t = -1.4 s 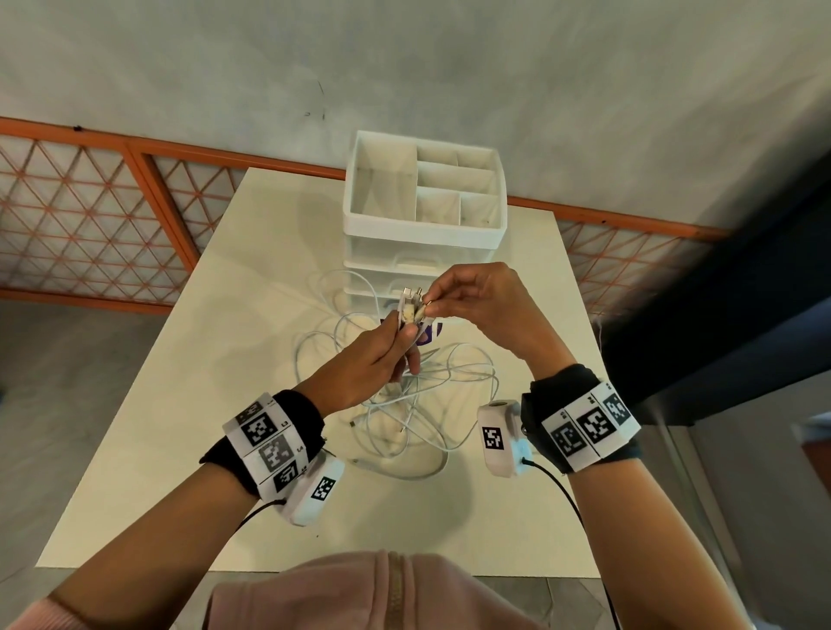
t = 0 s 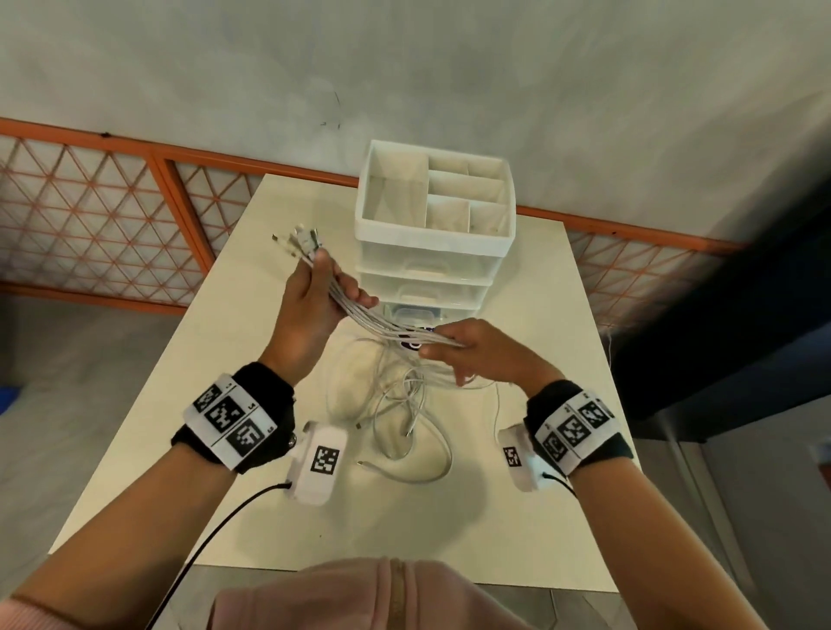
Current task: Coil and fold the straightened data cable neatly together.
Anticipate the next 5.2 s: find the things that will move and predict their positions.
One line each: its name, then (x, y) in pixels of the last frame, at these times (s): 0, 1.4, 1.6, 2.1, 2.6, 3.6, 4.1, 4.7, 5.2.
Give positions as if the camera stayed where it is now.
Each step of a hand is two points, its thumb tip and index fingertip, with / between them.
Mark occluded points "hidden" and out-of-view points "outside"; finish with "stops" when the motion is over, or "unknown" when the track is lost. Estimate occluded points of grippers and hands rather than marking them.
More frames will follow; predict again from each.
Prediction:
white data cable bundle: (393, 353) (422, 357) (417, 343) (410, 345) (388, 355) (424, 339) (427, 336) (433, 333) (449, 347)
left hand: (321, 251)/(342, 276) (380, 264)/(378, 304) (418, 277)/(414, 305) (418, 273)/(418, 301) (345, 242)/(370, 279) (431, 276)/(425, 308) (435, 284)/(453, 314) (445, 293)/(447, 323) (447, 292)/(442, 344)
right hand: (418, 350)/(434, 363) (482, 281)/(493, 330) (447, 287)/(447, 343) (419, 303)/(410, 356) (388, 343)/(382, 378) (432, 314)/(428, 313) (428, 312)/(442, 304) (439, 316)/(468, 297) (465, 280)/(474, 288)

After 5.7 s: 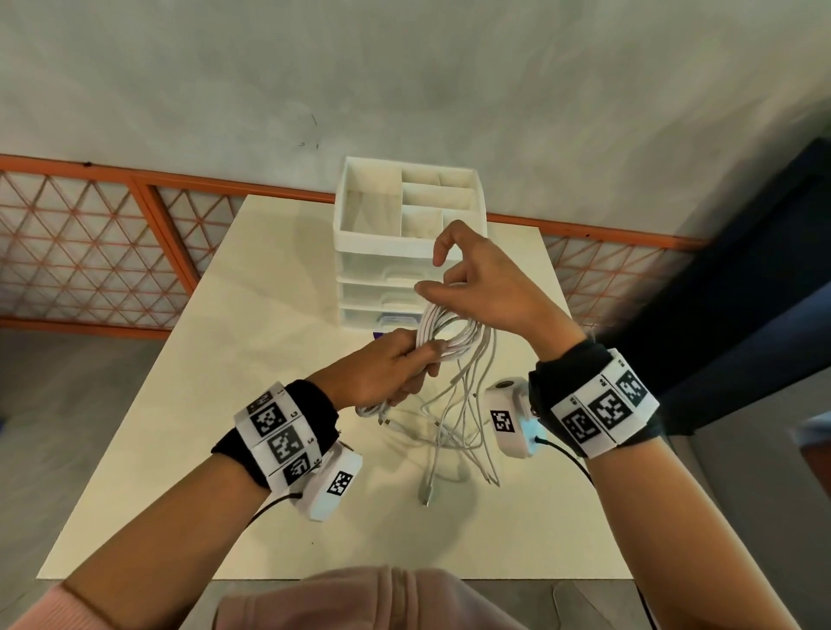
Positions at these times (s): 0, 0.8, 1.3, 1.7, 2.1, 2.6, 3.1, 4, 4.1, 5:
white data cable bundle: (444, 353) (412, 322) (403, 314) (412, 314) (402, 313) (367, 286) (361, 289) (386, 282) (390, 283) (413, 341)
left hand: (447, 339)/(428, 377) (424, 304)/(422, 332) (417, 308)/(411, 325) (428, 293)/(439, 304) (420, 287)/(427, 322) (373, 245)/(383, 273) (349, 242)/(359, 262) (399, 246)/(399, 271) (406, 251)/(409, 276) (440, 321)/(435, 352)
right hand: (418, 282)/(440, 264) (451, 281)/(433, 329) (459, 272)/(439, 281) (440, 282)/(415, 306) (444, 263)/(394, 287) (389, 324)/(377, 279) (392, 343)/(377, 300) (432, 310)/(417, 293) (428, 308)/(413, 295) (427, 347)/(452, 317)

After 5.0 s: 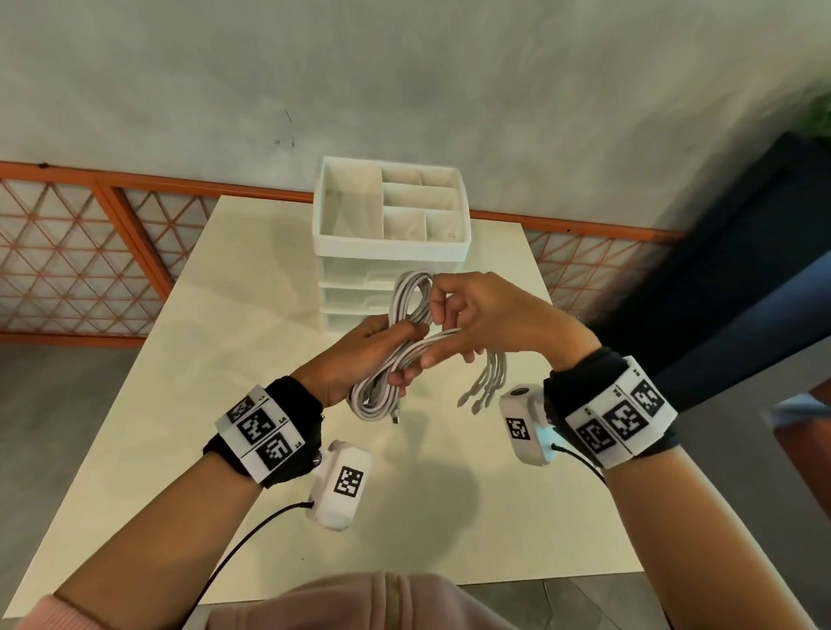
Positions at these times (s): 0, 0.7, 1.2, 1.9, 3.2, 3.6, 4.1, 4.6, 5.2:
white data cable bundle: (400, 351) (411, 364) (427, 383) (391, 360) (393, 330) (393, 322) (393, 323) (402, 302) (402, 323)
left hand: (427, 328)/(424, 361) (425, 302)/(432, 367) (437, 311)/(434, 388) (408, 336)/(404, 365) (415, 303)/(425, 320) (407, 294)/(424, 292) (413, 300)/(433, 312) (418, 274)/(432, 297) (430, 318)/(427, 307)
right hand: (415, 357)/(440, 325) (418, 330)/(437, 317) (417, 275)/(430, 255) (444, 280)/(463, 321) (420, 263)/(431, 293) (408, 285)/(411, 273) (412, 289)/(417, 284) (381, 307)/(368, 298) (378, 358)/(368, 331)

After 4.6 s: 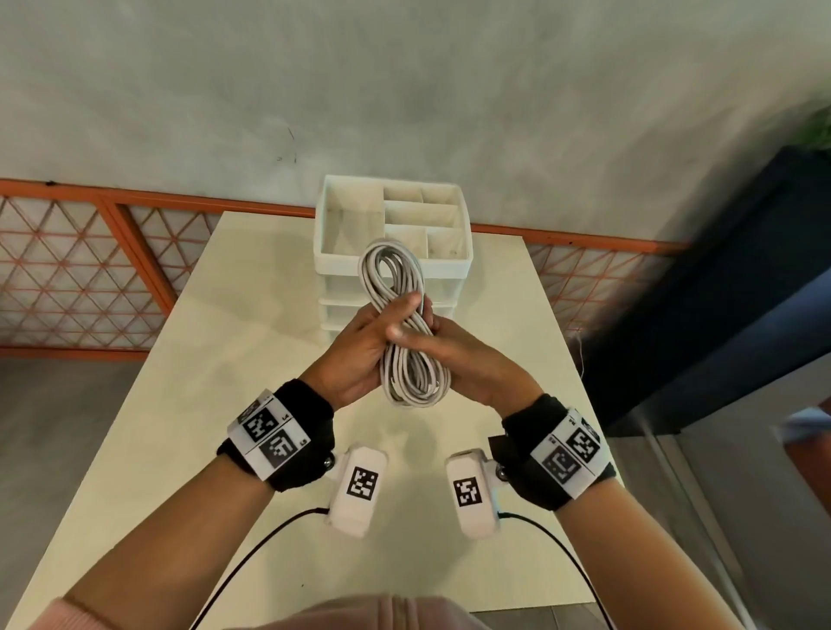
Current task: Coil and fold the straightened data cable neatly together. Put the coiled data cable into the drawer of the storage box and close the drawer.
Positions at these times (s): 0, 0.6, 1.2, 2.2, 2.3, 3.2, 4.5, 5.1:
white data cable bundle: (404, 325) (404, 345) (400, 343) (402, 367) (403, 369) (423, 376) (456, 375) (409, 331)
clear plastic drawer: (424, 331) (424, 331) (424, 331) (424, 331) (424, 331) (424, 331) (424, 331) (386, 353)
left hand: (420, 297)/(433, 320) (432, 341)/(429, 329) (420, 316)/(424, 319) (384, 258)/(380, 300) (393, 266)/(381, 305) (414, 287)/(393, 320) (374, 305)/(392, 322) (366, 355)/(391, 368)
right hand: (382, 330)/(369, 321) (379, 381)/(369, 352) (382, 374)/(393, 371) (369, 380)/(382, 376) (369, 382)/(387, 382) (392, 373)/(396, 379) (435, 359)/(441, 382) (379, 325)/(393, 345)

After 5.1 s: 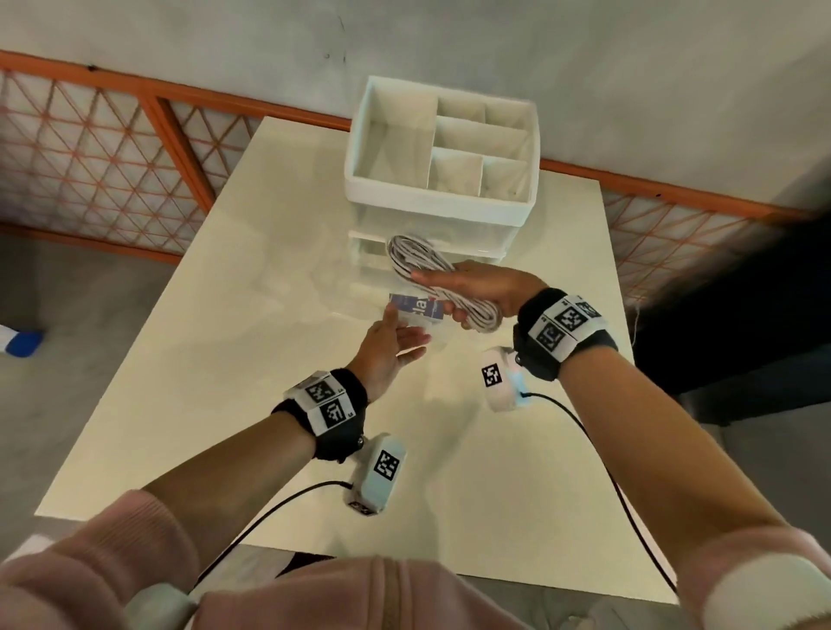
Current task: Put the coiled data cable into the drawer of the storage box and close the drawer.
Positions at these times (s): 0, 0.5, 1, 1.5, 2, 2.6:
white data cable bundle: (443, 282) (442, 280) (437, 283) (431, 284) (429, 272) (442, 277)
clear plastic drawer: (409, 309) (403, 303) (401, 298) (397, 298) (396, 293) (410, 288)
right hand: (409, 272)/(423, 295) (415, 271)/(418, 283) (412, 260)/(418, 279) (413, 257)/(416, 262) (419, 265)/(460, 242) (489, 307)/(503, 291)

